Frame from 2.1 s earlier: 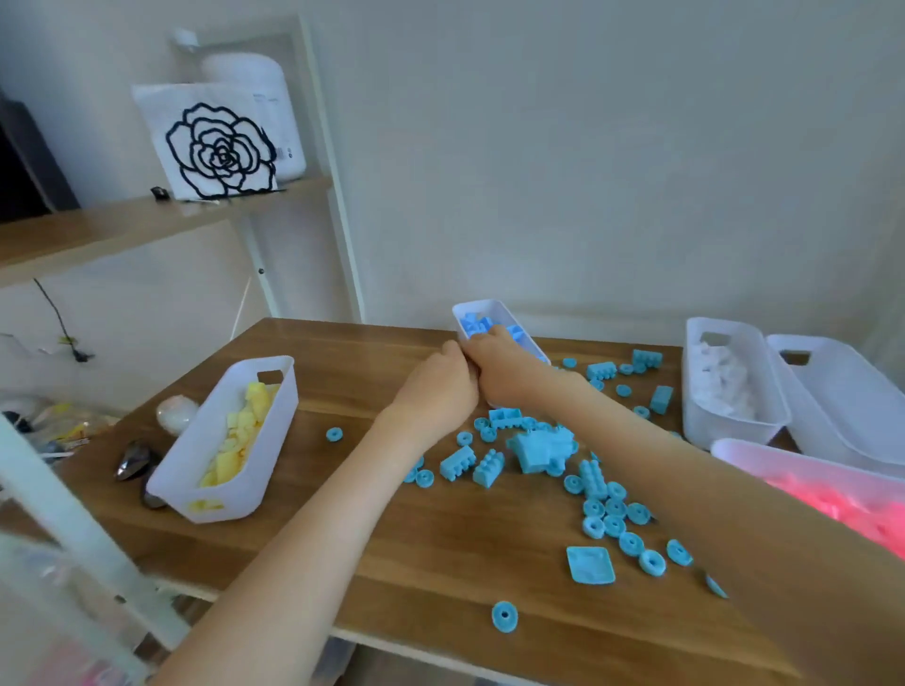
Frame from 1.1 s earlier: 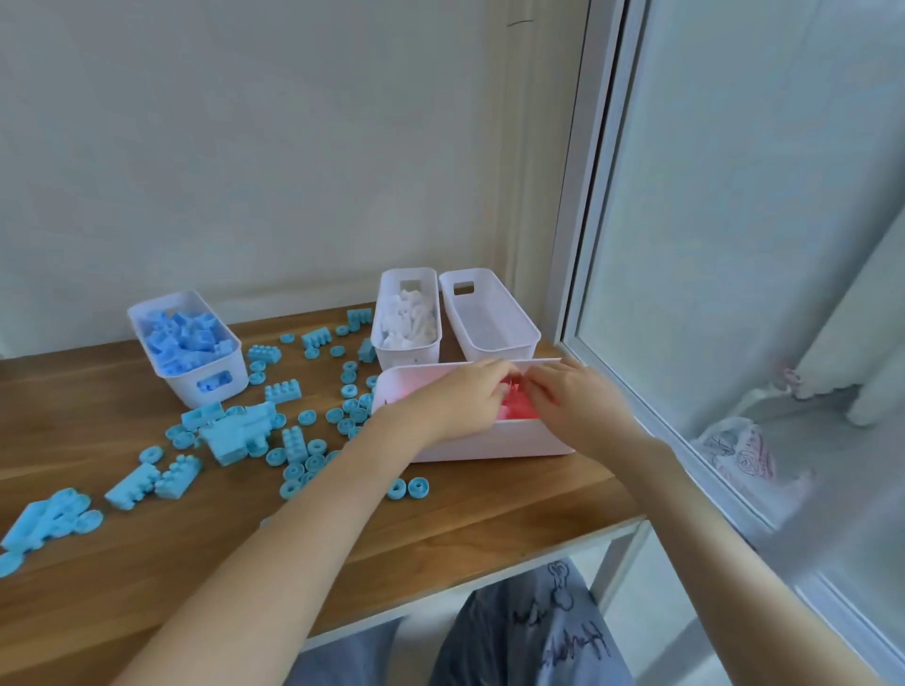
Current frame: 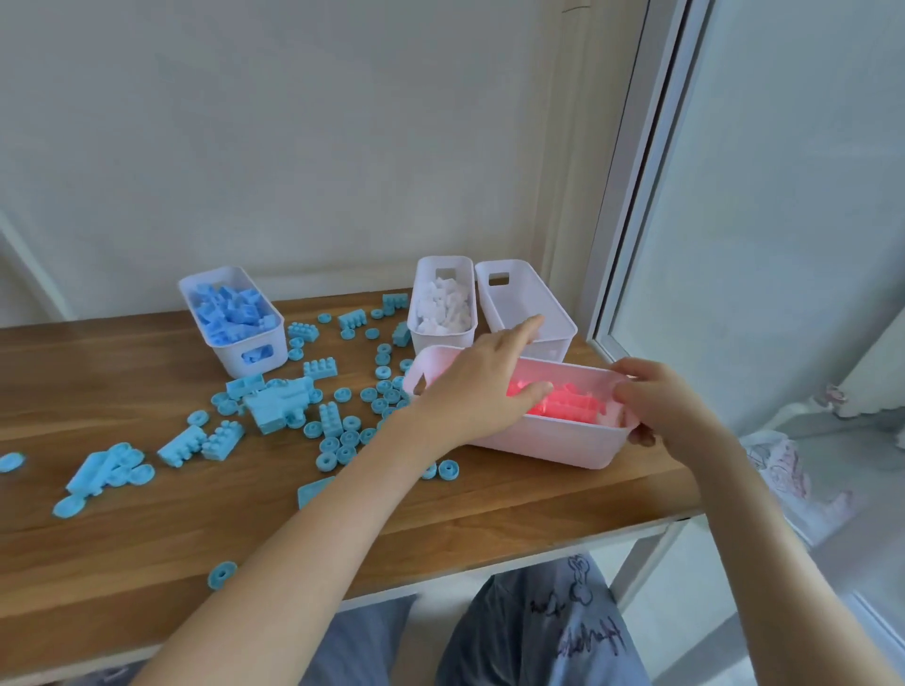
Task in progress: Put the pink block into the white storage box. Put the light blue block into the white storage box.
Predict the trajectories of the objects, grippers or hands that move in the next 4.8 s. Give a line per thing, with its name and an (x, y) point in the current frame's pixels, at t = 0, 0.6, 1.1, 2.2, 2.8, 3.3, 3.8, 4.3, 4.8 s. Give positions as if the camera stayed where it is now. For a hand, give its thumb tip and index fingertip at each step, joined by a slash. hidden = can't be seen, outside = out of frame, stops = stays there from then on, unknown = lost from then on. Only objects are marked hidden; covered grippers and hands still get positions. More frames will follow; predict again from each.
white box of pink blocks: (526, 410) (377, 384) (111, 363) (61, 382) stops
long white storage box: (525, 304) (525, 304) (525, 304) (525, 304) (521, 311) (601, 351) (562, 370) stops
bunch of light blue wheels: (438, 470) (438, 470) (438, 470) (438, 470) (438, 470) (438, 470) (438, 470) (438, 470) (374, 461)
left hand: (552, 381)/(543, 310) (311, 386)/(338, 316) (56, 409)/outside (214, 380)/(229, 357) (476, 392)/(494, 385) (483, 391)/(504, 385) (500, 386)/(513, 388) (368, 398)/(384, 401) (307, 530)/(309, 468)
right hand: (629, 398)/(595, 381) (476, 373)/(446, 355) (214, 361)/(197, 349) (209, 334)/(208, 307) (515, 341)/(529, 320) (641, 375)/(614, 370) (661, 404)/(618, 377) (415, 449)/(393, 409) (349, 474)/(332, 436)

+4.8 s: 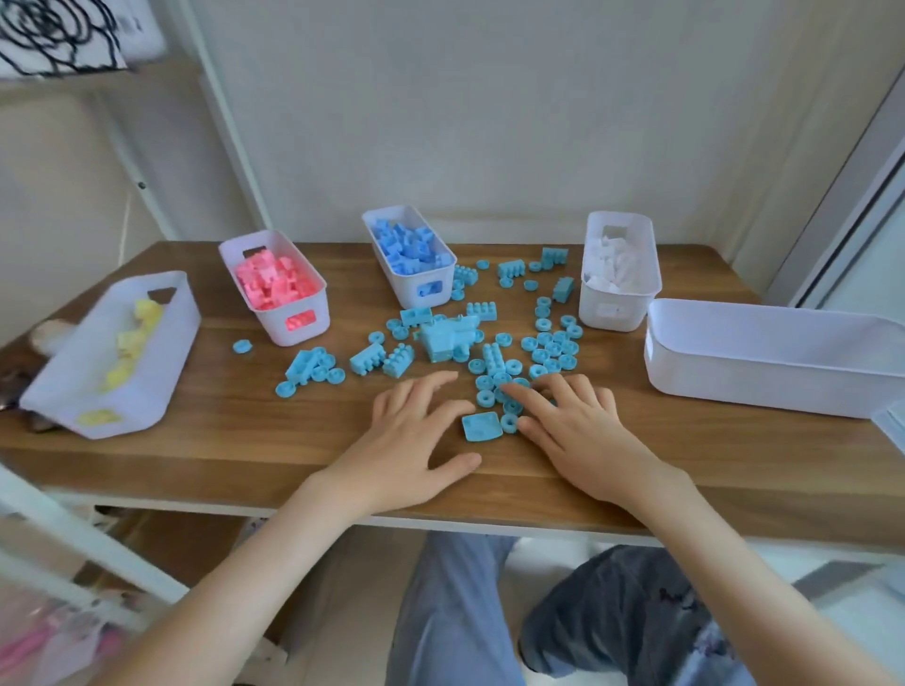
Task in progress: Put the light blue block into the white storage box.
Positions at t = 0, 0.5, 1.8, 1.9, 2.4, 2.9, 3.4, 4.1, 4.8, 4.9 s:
large light blue block: (448, 337) (448, 337) (448, 337) (448, 337) (448, 337) (448, 337) (456, 337) (466, 338) (496, 316) (510, 305)
flat light blue square piece: (482, 426) (486, 395) (611, 356) (650, 325) hidden hidden hidden hidden hidden hidden
bunch of light blue wheels: (512, 410) (520, 383) (715, 324) (779, 296) (775, 356) (707, 353) stops
handful of light blue blocks: (493, 359) (493, 359) (493, 359) (493, 359) (493, 359) (493, 359) (493, 359) (507, 353) (555, 309) (578, 289)
left hand: (481, 453)/(478, 400) (506, 387)/(485, 380) (619, 315)/(595, 337) (658, 283)/(630, 302) (725, 331)/(712, 338) (667, 320)/(697, 318) (467, 292)/(480, 282) (473, 354)/(457, 315) (508, 330)/(484, 284) (526, 323)/(498, 278)
right hand: (518, 412)/(501, 375) (519, 387)/(515, 372) (733, 269)/(698, 283) (818, 233)/(772, 254) (724, 291)/(741, 305) (690, 321)/(699, 317) (526, 328)/(519, 299) (492, 353)/(497, 325) (538, 318)/(564, 285) (549, 303)/(581, 266)

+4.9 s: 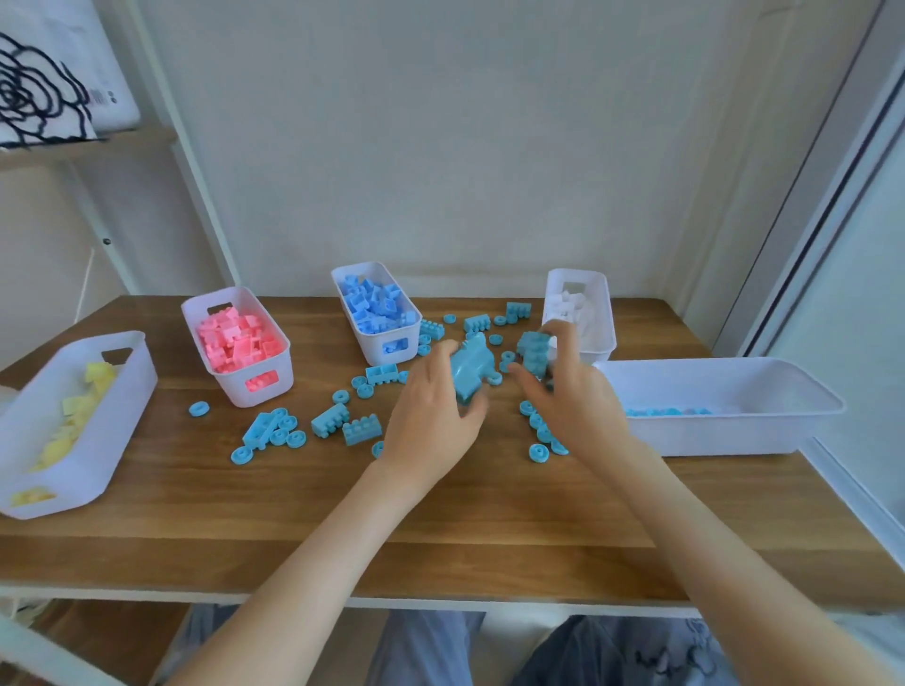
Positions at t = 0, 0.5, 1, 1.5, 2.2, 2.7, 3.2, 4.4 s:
large light blue block: (471, 366) (619, 354) hidden hidden hidden hidden hidden hidden
handful of light blue blocks: (534, 352) (700, 367) (677, 387) (668, 413) hidden hidden hidden hidden
bunch of light blue bricks: (346, 424) (346, 424) (346, 424) (346, 424) (349, 424) (359, 421) (362, 411) (700, 365)
bunch of small light blue pieces: (271, 430) (271, 430) (271, 430) (271, 430) (278, 425) (324, 418) (330, 430) hidden
left hand: (486, 385)/(459, 340) (622, 370)/(599, 322) (666, 398)/(654, 347) (525, 370)/(512, 327) (296, 427)/(258, 394) (329, 418)/(319, 390) (344, 416)/(332, 395) (603, 322)/(590, 343)
right hand: (508, 365)/(537, 329) (669, 372)/(703, 354) (652, 399)/(671, 378) (539, 399)/(528, 367) (331, 452)/(331, 385) (343, 423)/(343, 398) (357, 419)/(366, 404) (681, 334)/(687, 347)

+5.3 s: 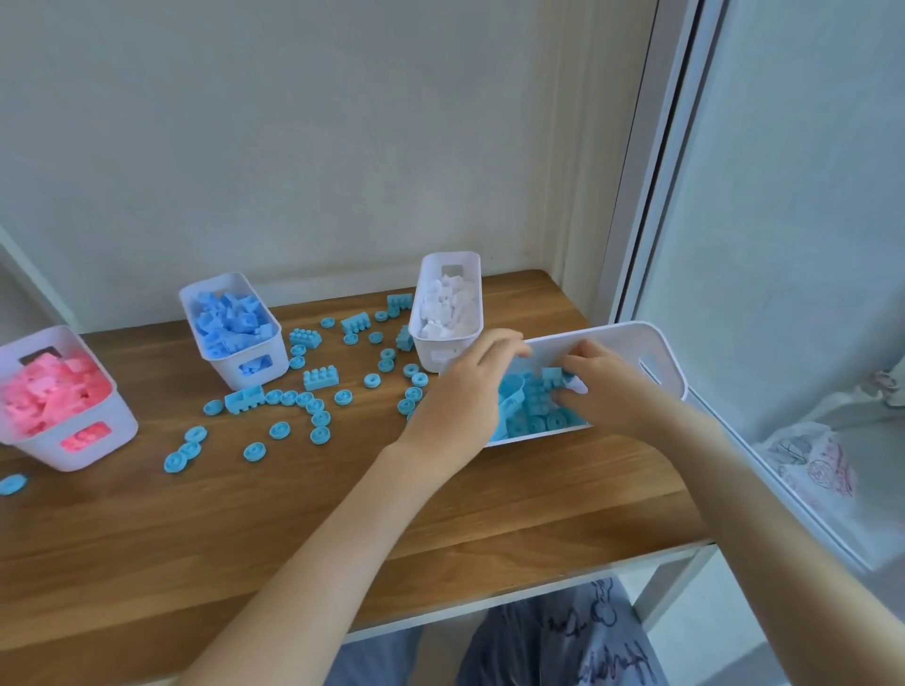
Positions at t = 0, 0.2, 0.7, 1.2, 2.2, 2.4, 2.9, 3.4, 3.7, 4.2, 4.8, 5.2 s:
long white storage box: (573, 382) (561, 386) (536, 386) (536, 393) (544, 397) (538, 395) (525, 380) (558, 374) (550, 371) (537, 344) (548, 368) (548, 368)
large light blue block: (512, 400) (512, 400) (512, 398) (492, 414) (478, 414) (472, 420) (438, 410) hidden hidden hidden hidden hidden
handful of light blue wheels: (413, 426) (413, 426) (413, 426) (413, 426) (413, 426) (413, 426) (413, 426) (413, 426) (413, 426) (413, 426) (428, 416) (408, 398)
left hand: (486, 375)/(524, 344) (461, 377)/(453, 331) (426, 394)/(433, 346) (418, 406)/(429, 358) (476, 424)/(451, 396) (475, 415)/(445, 398) (441, 396)/(432, 355) (458, 381)/(451, 345) (348, 427)/(328, 387) (404, 409)/(408, 380) (437, 423)/(412, 383) (386, 407)/(370, 402)
right hand: (551, 386)/(546, 359) (538, 395)/(521, 361) (532, 389)/(540, 380) (519, 416)/(511, 412) (513, 428)/(522, 398) (522, 399)/(528, 389) (555, 367)/(543, 342) (466, 380)/(454, 367) (402, 393)/(420, 342) (522, 340)/(518, 343) (436, 469)/(404, 410) (401, 426)/(402, 380)

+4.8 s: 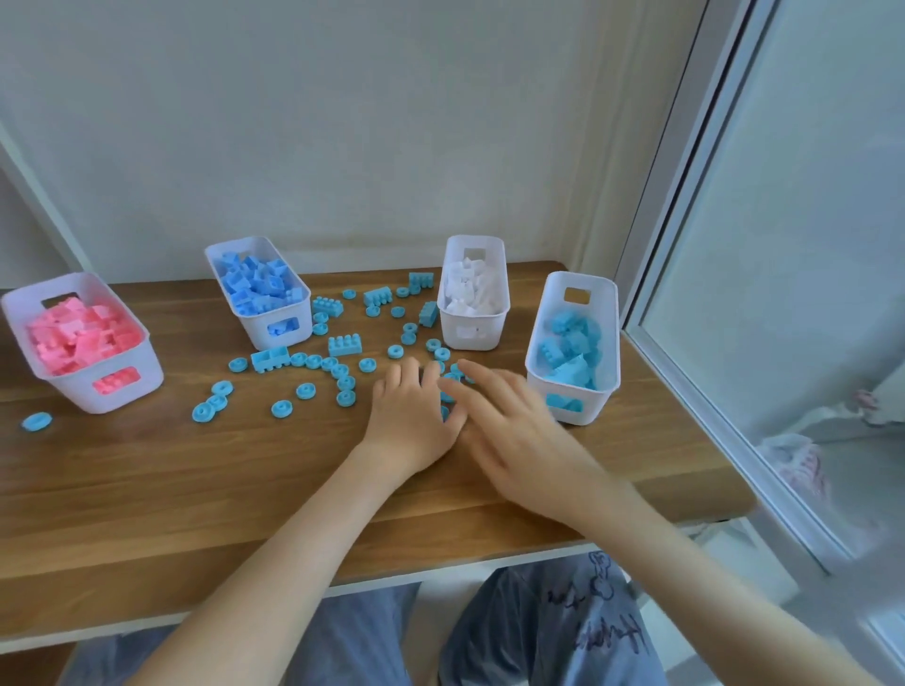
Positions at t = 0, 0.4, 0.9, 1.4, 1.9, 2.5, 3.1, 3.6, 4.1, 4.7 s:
handful of light blue wheels: (451, 389) (429, 368) (427, 385) (441, 361) (569, 310) (565, 337) hidden hidden hidden hidden
left hand: (462, 395)/(438, 356) (414, 376)/(396, 371) (406, 368)/(394, 389) (394, 351)/(394, 378) (415, 363)/(408, 395) (483, 312)/(475, 349) (603, 323)/(599, 341) (485, 330)/(506, 320) (269, 403)/(226, 353) (283, 380)/(280, 377)
right hand: (467, 435)/(441, 376) (427, 396)/(428, 353) (419, 372)/(431, 377) (423, 341)/(429, 379) (555, 285)/(559, 319) (563, 295)/(548, 318) (611, 300)/(591, 289) (545, 282)/(537, 271) (280, 409)/(289, 343) (293, 378)/(313, 366)

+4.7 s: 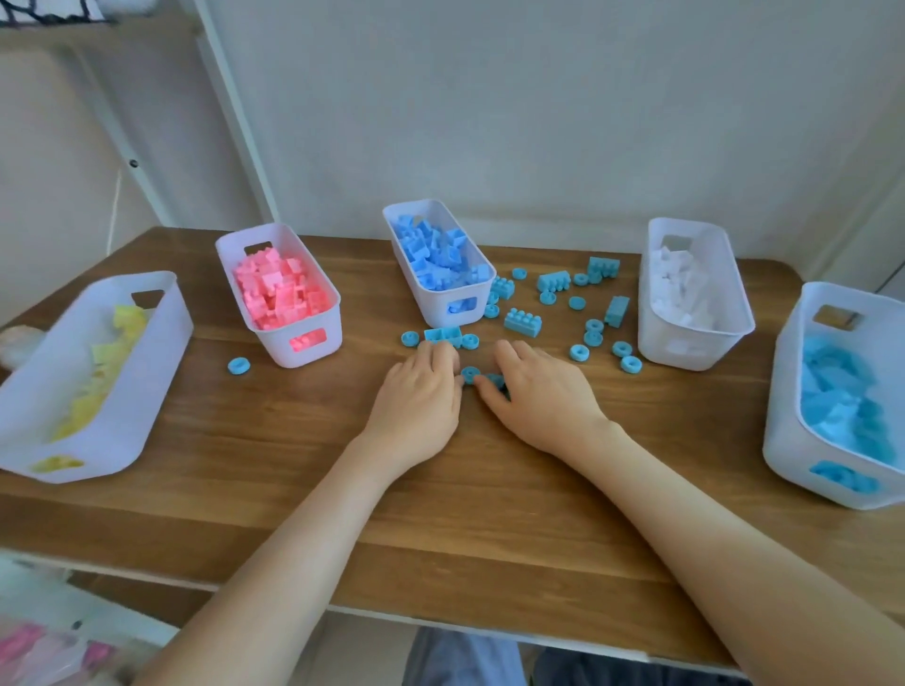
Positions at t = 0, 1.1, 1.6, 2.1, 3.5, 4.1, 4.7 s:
cluster of light blue wheels: (492, 379) (612, 338) hidden hidden hidden hidden hidden
long light blue brick: (443, 335) (443, 335) (443, 335) (443, 335) (413, 339) hidden hidden
left hand: (460, 366)/(455, 361) (515, 361)/(499, 385) (892, 327)/(875, 331) (852, 371)/(848, 339) (286, 363)/(271, 353) (356, 357)/(344, 388) (844, 334)/(819, 373)
right hand: (473, 367)/(490, 355) (594, 301)/(612, 346) (894, 316)/(869, 334) (890, 327)/(822, 293) (390, 356)/(386, 328) (432, 357)/(449, 379) outside

